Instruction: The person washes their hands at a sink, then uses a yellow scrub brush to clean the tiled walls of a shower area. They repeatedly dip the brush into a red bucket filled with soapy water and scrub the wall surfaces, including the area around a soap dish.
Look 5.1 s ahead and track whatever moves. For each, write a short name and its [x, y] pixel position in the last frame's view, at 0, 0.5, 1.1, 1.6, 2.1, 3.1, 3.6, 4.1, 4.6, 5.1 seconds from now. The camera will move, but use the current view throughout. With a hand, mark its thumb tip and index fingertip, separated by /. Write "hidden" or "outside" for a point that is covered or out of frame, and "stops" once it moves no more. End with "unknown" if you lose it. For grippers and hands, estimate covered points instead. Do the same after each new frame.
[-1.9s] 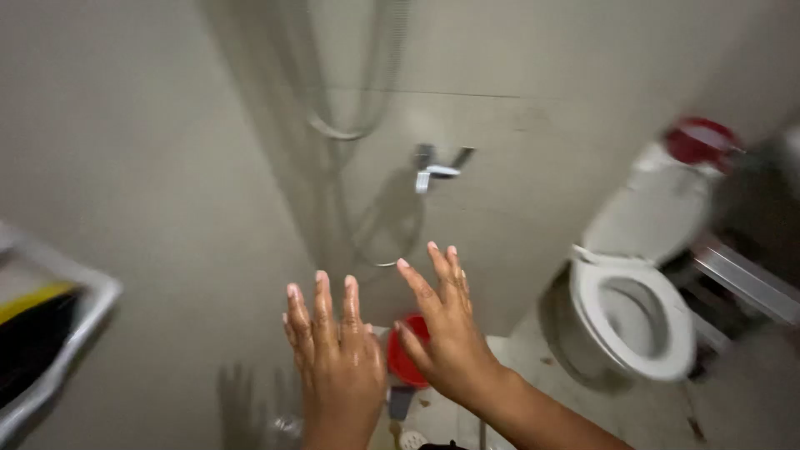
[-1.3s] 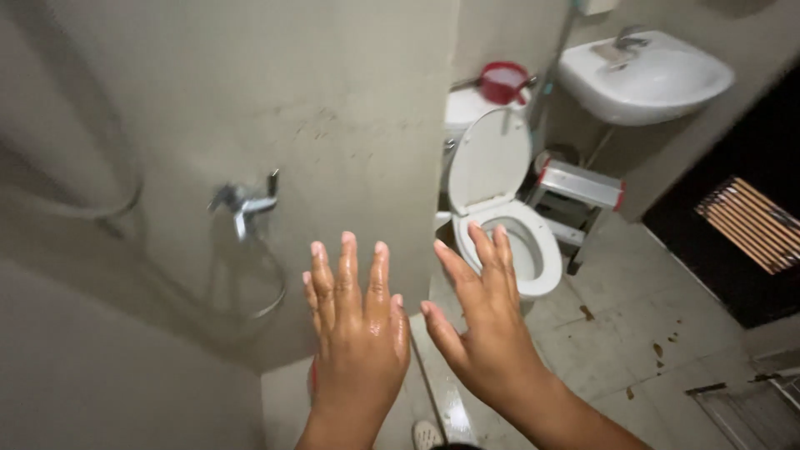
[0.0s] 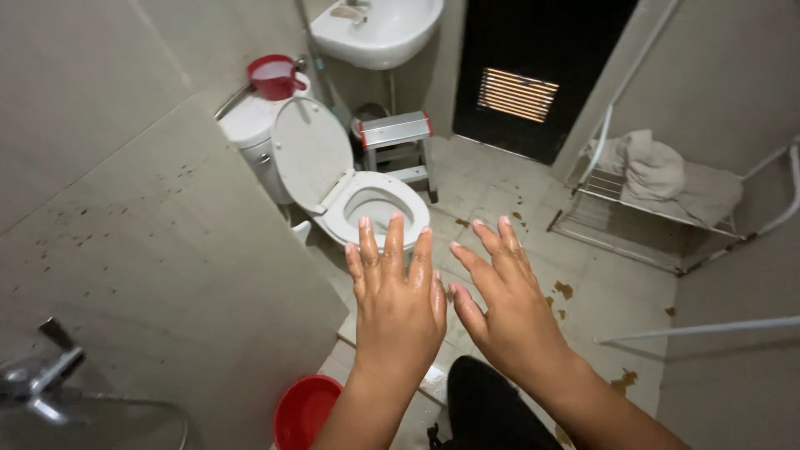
beige mesh scrub sponge: [349, 13] [349, 13] [349, 13] [349, 13] [349, 13] [349, 13] [349, 13] [349, 13] [362, 29] [423, 51]
left hand: [437, 276]/[424, 232] [495, 226]/[485, 187] [526, 127]/[521, 92] [531, 79]/[524, 44] [510, 70]/[498, 39] [451, 1]/outside outside [424, 3]/outside [392, 10]/outside outside/[414, 3]
right hand: [455, 293]/[453, 249] [508, 241]/[508, 205] [540, 140]/[542, 107] [544, 92]/[543, 62] [524, 79]/[521, 51] [469, 5]/outside outside [439, 1]/outside outside outside

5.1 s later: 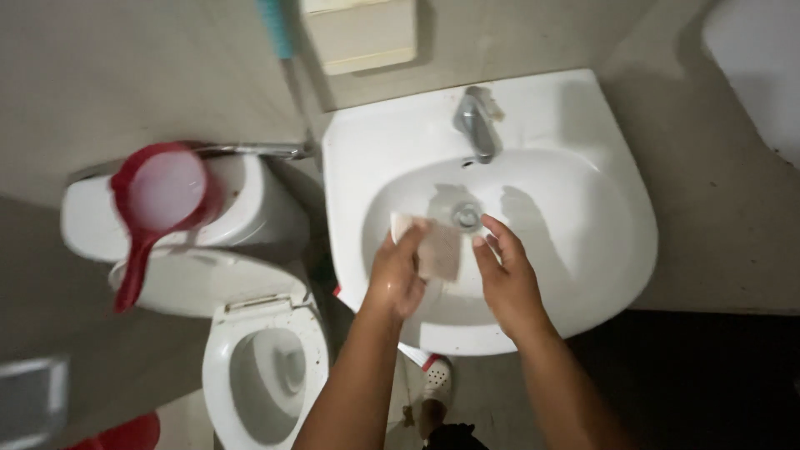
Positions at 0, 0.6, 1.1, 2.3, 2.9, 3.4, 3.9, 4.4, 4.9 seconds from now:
beige mesh scrub sponge: [429, 247] [346, 266] [274, 292] outside outside [43, 445] outside outside outside
left hand: [419, 223]/[425, 216] [298, 231]/[336, 240] [253, 283]/[238, 267] outside outside [32, 449]/[34, 431] outside outside outside
right hand: [478, 242]/[483, 219] [340, 255]/[331, 243] [265, 294]/[249, 288] outside outside outside/[6, 448] outside outside outside

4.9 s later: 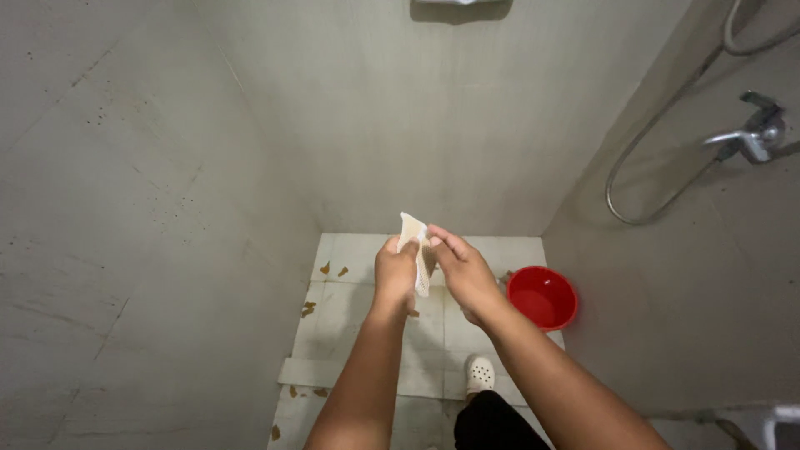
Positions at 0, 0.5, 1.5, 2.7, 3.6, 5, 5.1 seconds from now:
beige mesh scrub sponge: [416, 250] [426, 206] [407, 121] outside hidden outside outside
left hand: [413, 238]/[419, 236] [420, 199]/[428, 194] [403, 114]/[402, 105] [432, 17]/outside [443, 23]/[434, 13] outside outside
right hand: [436, 242]/[426, 231] [444, 199]/[436, 191] [460, 113]/[454, 101] [477, 7]/outside [480, 2]/outside outside outside

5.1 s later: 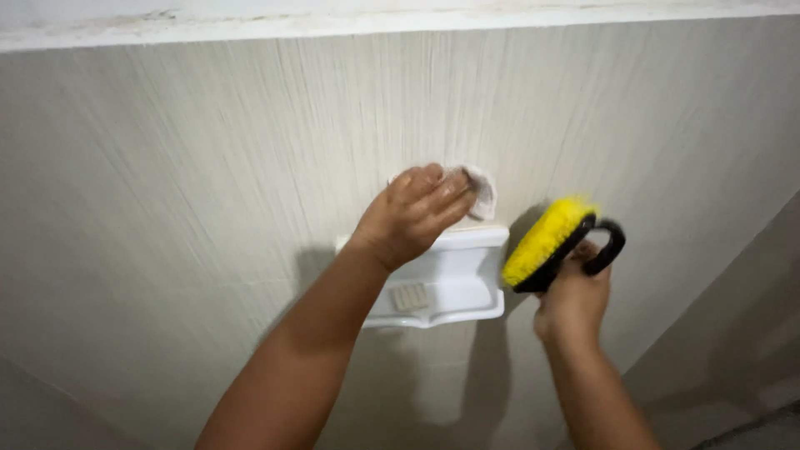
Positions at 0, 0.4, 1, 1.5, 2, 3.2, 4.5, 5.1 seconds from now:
beige mesh scrub sponge: [472, 193] [382, 192] [387, 199] [381, 206] [404, 209] [400, 214] [540, 211] [532, 174]
yellow scrub brush with black handle: [559, 246] [663, 117] [450, 168] [362, 130] [376, 20] [467, 216] [647, 68] [608, 99]
left hand: [453, 202]/[470, 193] [389, 203]/[386, 196] [398, 215]/[387, 201] [392, 220]/[387, 219] [408, 225]/[405, 214] [407, 235]/[407, 219] [542, 237]/[562, 200] [554, 210]/[564, 179]
right hand: [570, 248]/[572, 238] [712, 106]/[704, 112] [468, 192]/[477, 147] [372, 176]/[377, 112] [371, 62]/[403, 3] [494, 216]/[471, 195] [607, 107]/[676, 47] [582, 132]/[638, 74]

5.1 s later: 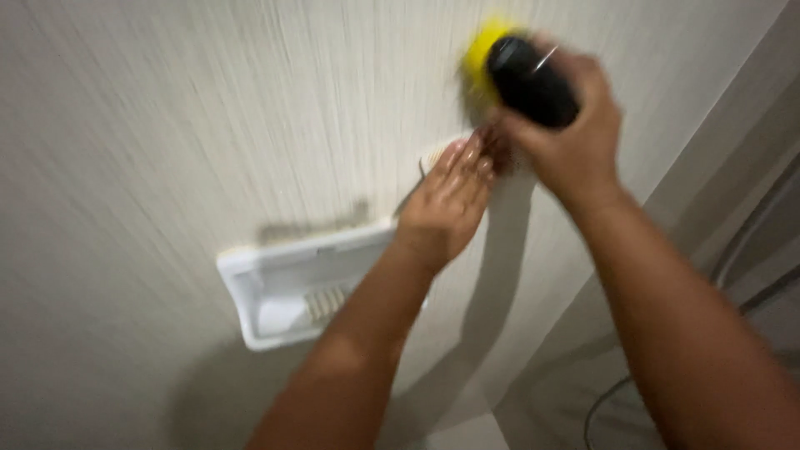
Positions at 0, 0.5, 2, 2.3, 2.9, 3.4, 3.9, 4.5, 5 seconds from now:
beige mesh scrub sponge: [450, 154] [367, 275] hidden [308, 112] [332, 94] [350, 110] [366, 125] [394, 128] [463, 189]
yellow scrub brush with black handle: [521, 77] [502, 127] [419, 88] [409, 92] [406, 94] [287, 23] [439, 96] [460, 176] [495, 94]
left hand: [472, 191]/[480, 160] [349, 294]/[360, 281] [243, 31]/outside [321, 169]/[312, 119] [337, 146]/[326, 95] [370, 197]/[363, 154] [384, 193]/[380, 134] [409, 190]/[407, 125] [453, 245]/[467, 209]
right hand: [496, 111]/[548, 52] [474, 165]/[514, 106] [385, 116]/[446, 55] [373, 115]/[428, 73] [378, 119]/[423, 78] [296, 53]/outside [433, 123]/[464, 78] [462, 188]/[479, 147] [483, 125]/[519, 74]

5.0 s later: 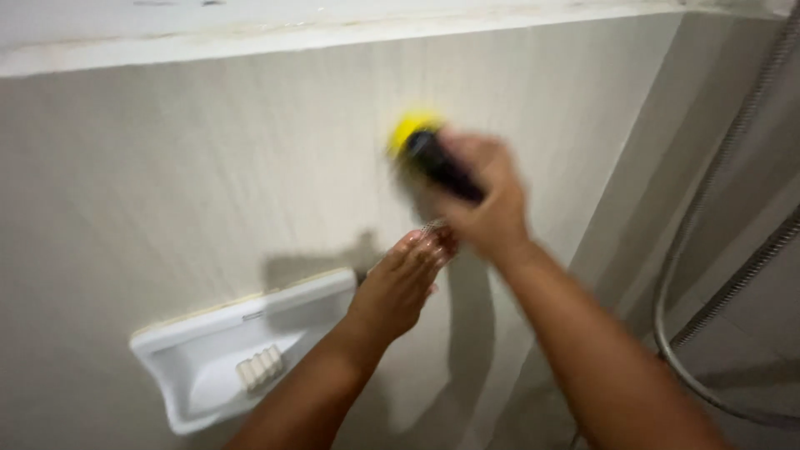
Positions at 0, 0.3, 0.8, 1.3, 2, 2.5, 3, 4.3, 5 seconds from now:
beige mesh scrub sponge: [431, 238] [413, 126] [427, 120] [414, 146] [403, 146] [418, 144] [403, 193] [409, 192] [399, 196]
yellow scrub brush with black handle: [431, 157] [583, 120] [569, 135] [576, 120] [476, 226] [514, 212] [489, 214] [593, 62] [550, 107]
left hand: [432, 291]/[438, 255] [410, 188]/[428, 141] [434, 176]/[442, 121] [422, 192]/[433, 147] [413, 201]/[420, 147] [409, 191]/[425, 161] [423, 211]/[423, 201] [415, 246]/[443, 204] [410, 253]/[437, 202]
right hand: [428, 184]/[447, 139] [543, 132]/[601, 131] [530, 155]/[574, 139] [542, 123]/[592, 103] [451, 235]/[480, 214] [490, 221]/[526, 204] [477, 236]/[505, 198] [548, 95]/[602, 58] [518, 135]/[556, 86]

